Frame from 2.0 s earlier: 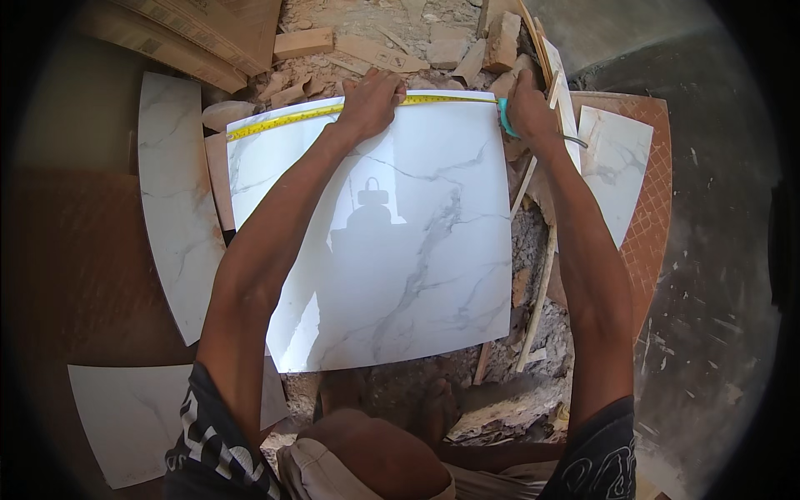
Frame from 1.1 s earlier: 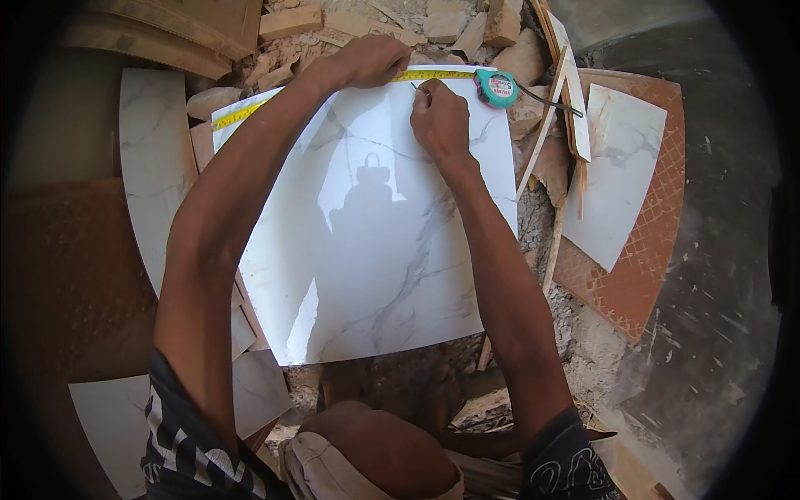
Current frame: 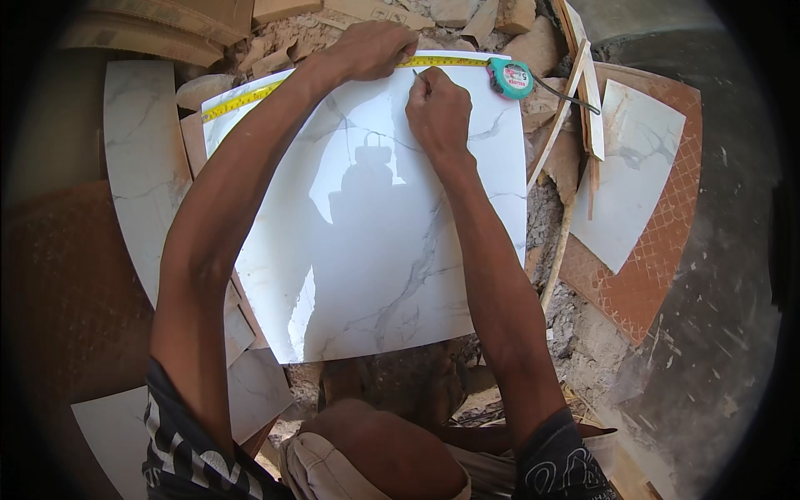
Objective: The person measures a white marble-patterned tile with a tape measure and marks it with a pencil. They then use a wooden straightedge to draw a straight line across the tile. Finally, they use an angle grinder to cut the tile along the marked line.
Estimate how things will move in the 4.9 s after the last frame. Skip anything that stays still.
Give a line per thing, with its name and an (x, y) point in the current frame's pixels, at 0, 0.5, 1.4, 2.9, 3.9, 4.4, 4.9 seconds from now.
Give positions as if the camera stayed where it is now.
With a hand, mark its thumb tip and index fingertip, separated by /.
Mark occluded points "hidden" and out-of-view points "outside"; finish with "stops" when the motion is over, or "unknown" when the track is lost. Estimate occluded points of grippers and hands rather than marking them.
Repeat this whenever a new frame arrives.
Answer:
right hand: (419, 83)/(420, 87) (415, 81)/(416, 84) (423, 82)/(423, 85) (418, 84)/(418, 84) (413, 83)/(416, 81) (414, 84)/(417, 84) (499, 67)/(504, 54)

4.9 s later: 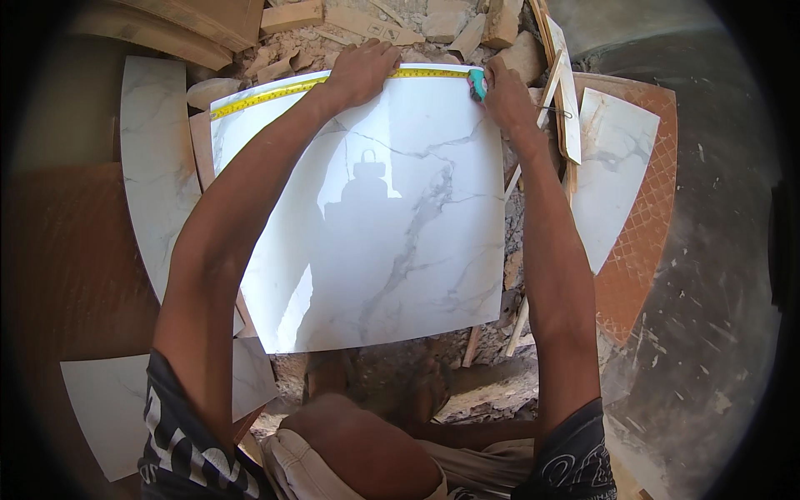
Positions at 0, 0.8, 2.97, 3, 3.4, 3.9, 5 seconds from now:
teal and pink tape measure: (479, 84) (501, 136) (505, 359) stops
wooden straightedge: (471, 344) (471, 344) (491, 298) (491, 304) (496, 307) (375, 224) (393, 231)
left hand: (382, 68)/(390, 61) (415, 31)/(472, 34) (457, 339)/(451, 314) (462, 339)/(456, 315) (525, 346)/(496, 302) (392, 182)/(363, 146) (395, 174)/(367, 144)
right hand: (483, 79)/(488, 67) (548, 125)/(540, 120) (470, 373)/(474, 374) (471, 380)/(474, 381) (460, 407)/(465, 408) (431, 341)/(428, 334) (408, 327)/(403, 326)

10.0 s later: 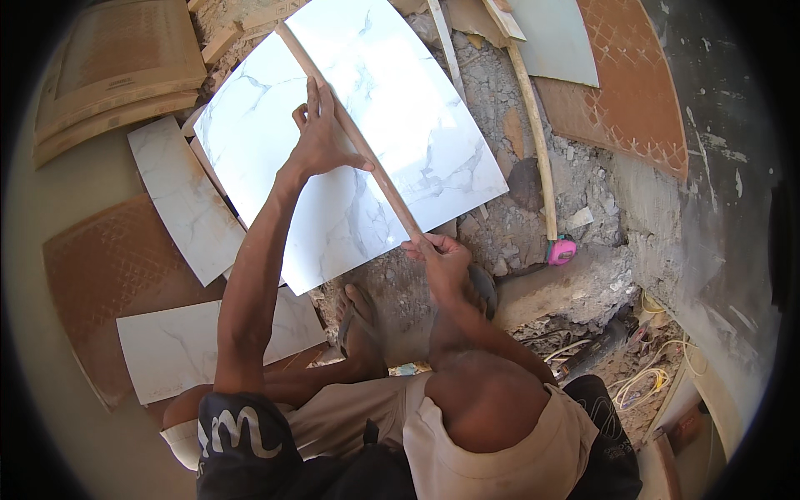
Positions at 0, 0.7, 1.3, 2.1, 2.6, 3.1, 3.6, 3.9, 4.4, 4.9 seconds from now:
wooden straightedge: (354, 134) (353, 134) (354, 133) (354, 133) (354, 133) (355, 136) (363, 138) (365, 141) stops
right hand: (418, 237)/(417, 239) (418, 238)/(417, 239) (420, 237)/(417, 239) (418, 238)/(417, 240) (419, 239)/(417, 241) (422, 239)/(420, 240) (442, 244)/(440, 240) (438, 246)/(440, 248) (439, 249)/(436, 246) (434, 246)/(431, 240)

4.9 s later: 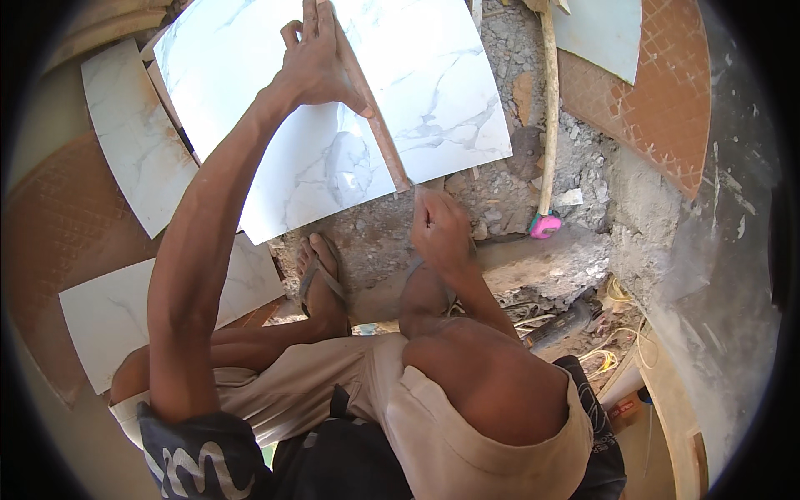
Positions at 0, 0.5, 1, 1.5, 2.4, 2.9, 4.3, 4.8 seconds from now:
small thin pencil: (415, 187) (412, 181) (416, 189) (409, 173) (411, 177) (409, 177) (387, 124) (391, 139)
left hand: (362, 111)/(310, 5) (358, 105)/(325, 0) (361, 107)/(326, 1) (360, 108)/outside (364, 108)/outside (361, 108)/(322, 2) stops
right hand: (421, 201)/(418, 194) (419, 193)/(416, 188) (419, 198)/(417, 196) (414, 190)/(414, 189) (415, 194)/(414, 188) (413, 191)/(412, 184) (395, 142)/(394, 146) (394, 149)/(394, 153)

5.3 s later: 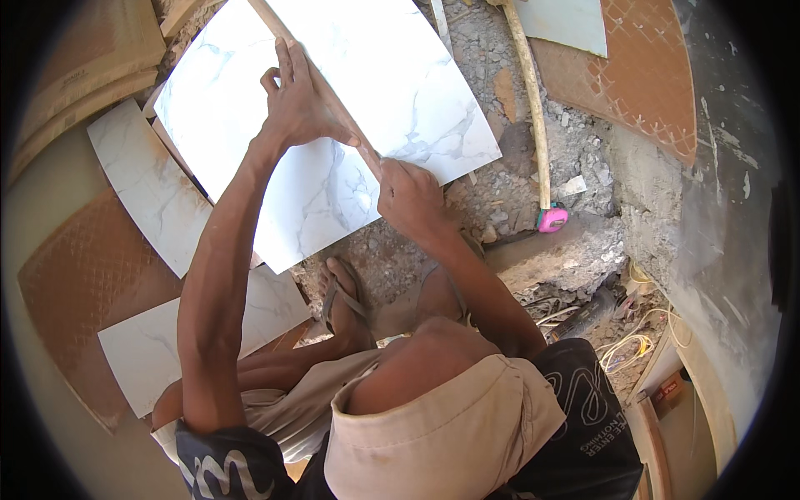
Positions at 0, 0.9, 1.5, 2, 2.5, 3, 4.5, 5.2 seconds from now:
small thin pencil: (381, 159) (357, 85) (439, 156) (400, 167) (393, 174) hidden hidden hidden
wooden straightedge: (336, 105) (336, 104) (344, 88) (339, 95) (332, 101) (335, 98) (320, 77) (323, 84)
left hand: (351, 141)/(293, 48) (346, 138)/(294, 47) (366, 129)/(307, 39) (357, 137)/(300, 45) (351, 140)/(296, 47) (353, 143)/(297, 47) (352, 139)/(303, 52) (358, 150)/(317, 59)
right hand: (382, 172)/(384, 172) (369, 100)/(367, 105) (447, 176)/(447, 171) (410, 178)/(412, 180) (400, 186)/(403, 190) (376, 148)/(379, 154) (321, 73)/(328, 84) (301, 53)/(312, 62)

